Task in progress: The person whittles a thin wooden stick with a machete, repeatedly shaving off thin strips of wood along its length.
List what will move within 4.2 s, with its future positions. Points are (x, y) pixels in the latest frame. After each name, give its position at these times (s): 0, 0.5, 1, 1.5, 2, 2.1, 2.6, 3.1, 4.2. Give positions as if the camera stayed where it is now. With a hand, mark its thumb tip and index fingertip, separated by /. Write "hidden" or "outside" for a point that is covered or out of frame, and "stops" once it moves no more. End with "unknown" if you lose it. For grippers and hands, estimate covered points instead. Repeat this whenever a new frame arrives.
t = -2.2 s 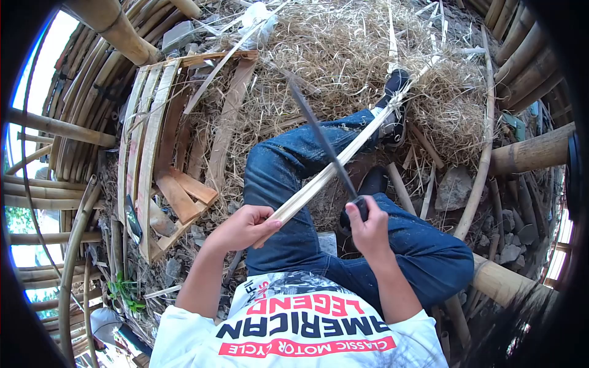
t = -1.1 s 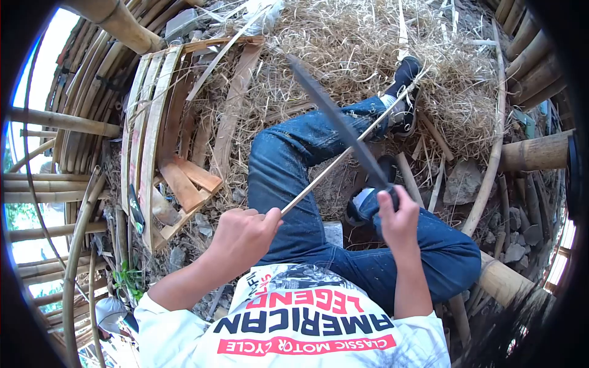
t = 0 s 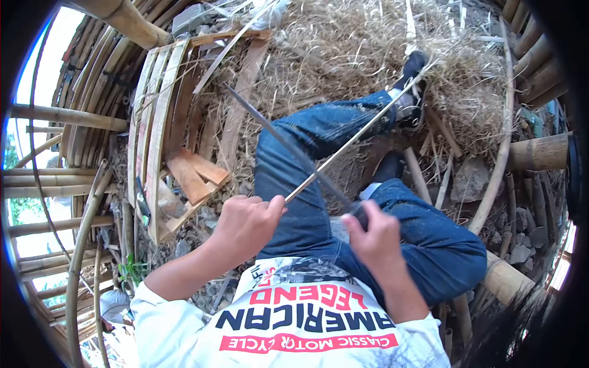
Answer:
machete with dark handle: (308, 166) (343, 141) (358, 131) (358, 137) (341, 163) (314, 182) (321, 161) (332, 151) (365, 134)
long thin bamboo strip: (354, 139) (343, 145) (349, 141) (342, 139) (346, 137) (345, 142) (358, 135) (361, 134) (361, 139)
left hand: (283, 208)/(271, 212) (278, 214)/(262, 218) (278, 213)/(264, 217) (270, 211)/(255, 216) (276, 206)/(261, 210) (273, 210)/(259, 215) (285, 208)/(275, 213) (282, 205)/(283, 203) (283, 212)/(283, 214)
right hand: (341, 215)/(358, 212) (371, 193)/(382, 197) (376, 185)/(388, 193) (368, 200)/(379, 203) (351, 209)/(367, 210) (338, 222)/(358, 216) (358, 216)/(376, 208) (368, 207)/(376, 210) (380, 192)/(389, 197)

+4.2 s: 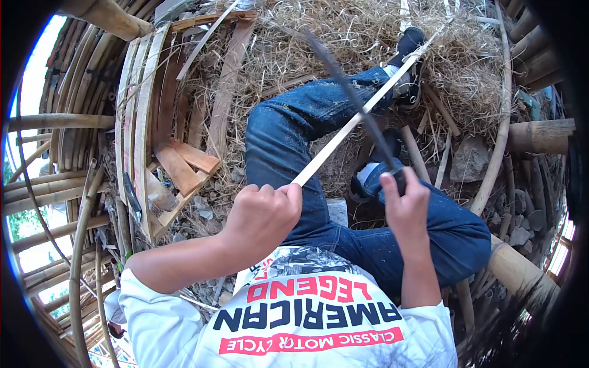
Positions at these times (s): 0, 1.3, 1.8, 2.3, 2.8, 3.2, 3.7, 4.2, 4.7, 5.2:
machete with dark handle: (363, 110) (328, 132) (357, 108) (379, 89) (360, 102) (354, 105) (345, 114) (388, 98) (385, 102) (414, 122)
long thin bamboo strip: (359, 116) (358, 107) (350, 112) (343, 112) (348, 110) (345, 117) (347, 120) (351, 119) (358, 114) (373, 125)
left hand: (277, 199)/(278, 201) (269, 197)/(268, 198) (261, 200)/(262, 200) (257, 200)/(253, 203) (265, 196)/(259, 200) (275, 202)/(261, 202) (274, 205)/(260, 202) (277, 211)/(262, 206) (278, 214)/(261, 211) (285, 236)/(280, 230)
right hand: (382, 173)/(391, 178) (370, 186)/(384, 186) (386, 164)/(399, 168) (392, 154)/(403, 161) (365, 163)/(377, 170) (366, 166)/(378, 172) (372, 173)/(386, 176) (396, 154)/(405, 163) (386, 163)/(395, 171) (411, 180)/(424, 179)

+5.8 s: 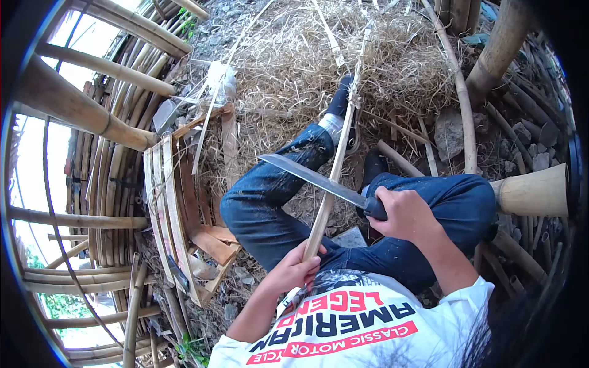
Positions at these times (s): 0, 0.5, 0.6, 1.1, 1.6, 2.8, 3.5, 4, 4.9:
machete with dark handle: (331, 188) (314, 182) (307, 178) (326, 122) (324, 139) (313, 162) (317, 171) (306, 148) (323, 159)
long thin bamboo strip: (340, 156) (329, 139) (327, 134) (326, 108) (342, 110) (345, 117) (346, 124) (340, 119) (346, 127)
left hand: (320, 253)/(325, 249) (300, 237)/(296, 239) (294, 234)/(289, 233) (293, 206)/(289, 205) (318, 195)/(311, 197) (321, 209)/(316, 211) (321, 217)/(318, 216) (313, 211)/(310, 212) (325, 225)/(323, 226)
right hand: (373, 214)/(384, 199) (371, 197)/(377, 182) (371, 185)/(375, 177) (371, 140)/(374, 135) (372, 140)/(377, 134) (357, 158)/(362, 149) (348, 169)/(362, 152) (340, 158)/(360, 148) (356, 158)/(371, 141)

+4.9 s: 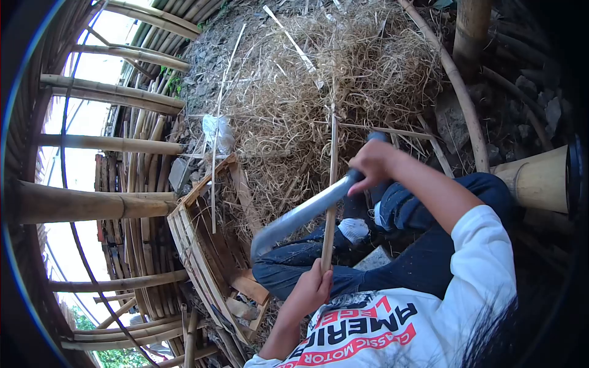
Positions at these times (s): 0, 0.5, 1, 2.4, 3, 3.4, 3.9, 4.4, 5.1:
machete with dark handle: (320, 202) (304, 184) (339, 125) (319, 194) (324, 215) (345, 131) (319, 209) (317, 231) (318, 230)
left hand: (331, 269)/(331, 270) (332, 267)/(332, 268) (330, 282)/(332, 278) (331, 268)/(337, 277) (338, 268)/(342, 273) (341, 265)/(344, 270) (339, 263)/(345, 266) (325, 267)/(330, 273) (326, 257)/(332, 267)
right hand: (352, 193)/(366, 168) (333, 194)/(356, 175) (364, 136)/(389, 131) (362, 185)/(361, 176) (361, 182)/(360, 177) (385, 144)/(386, 136) (360, 195)/(355, 187) (359, 224)/(358, 214) (359, 224)/(361, 215)

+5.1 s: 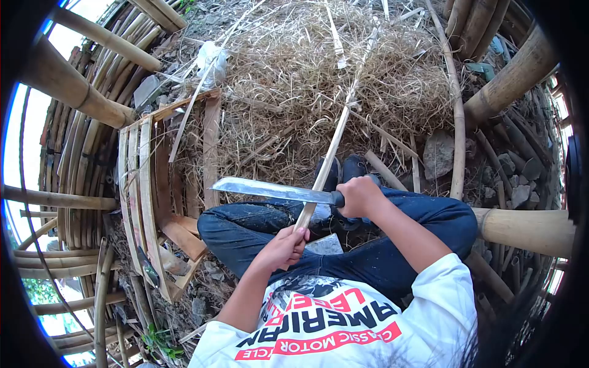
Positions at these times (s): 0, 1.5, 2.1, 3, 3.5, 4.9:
machete with dark handle: (296, 194) (297, 200) (323, 155) (317, 149) stops
long thin bamboo strip: (338, 135) (327, 148) (313, 157) (317, 159) (315, 163) (317, 168)
left hand: (304, 225)/(307, 236) (291, 233)/(292, 245) (269, 245)/(271, 255) (281, 243)/(282, 253) (274, 248)/(275, 257) (284, 254)/(285, 262)
right hand: (341, 203)/(346, 194) (342, 203)/(347, 195) (365, 174)/(370, 169) (343, 177)/(357, 174) (336, 171)/(356, 174) (335, 168)/(357, 173)

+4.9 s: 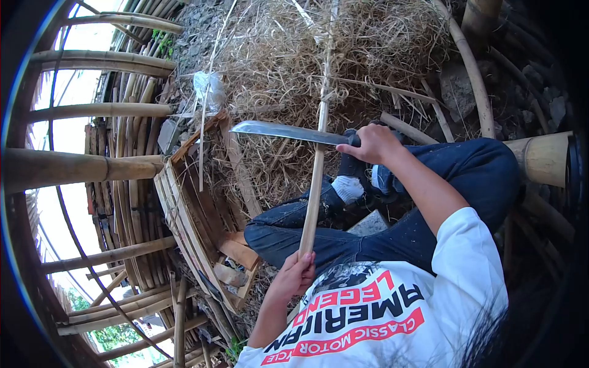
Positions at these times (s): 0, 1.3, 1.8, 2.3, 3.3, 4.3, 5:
machete with dark handle: (313, 136) (294, 181) (317, 117) (301, 148) (240, 203) (226, 202) (262, 185)
long thin bamboo strip: (319, 155) (322, 154) (324, 153) (317, 139) (251, 200) (225, 185) (262, 168)
left hand: (309, 249)/(312, 257) (314, 247)/(317, 257) (315, 252)/(319, 261) (313, 251)/(314, 261) (278, 309)/(283, 311) (284, 309)/(291, 310) (303, 298)/(306, 298)
right hand: (338, 148)/(368, 144) (319, 189)/(348, 173) (341, 137)/(366, 138) (329, 164)/(356, 157) (283, 244)/(302, 233) (291, 254)/(309, 246) (317, 243)/(330, 235)

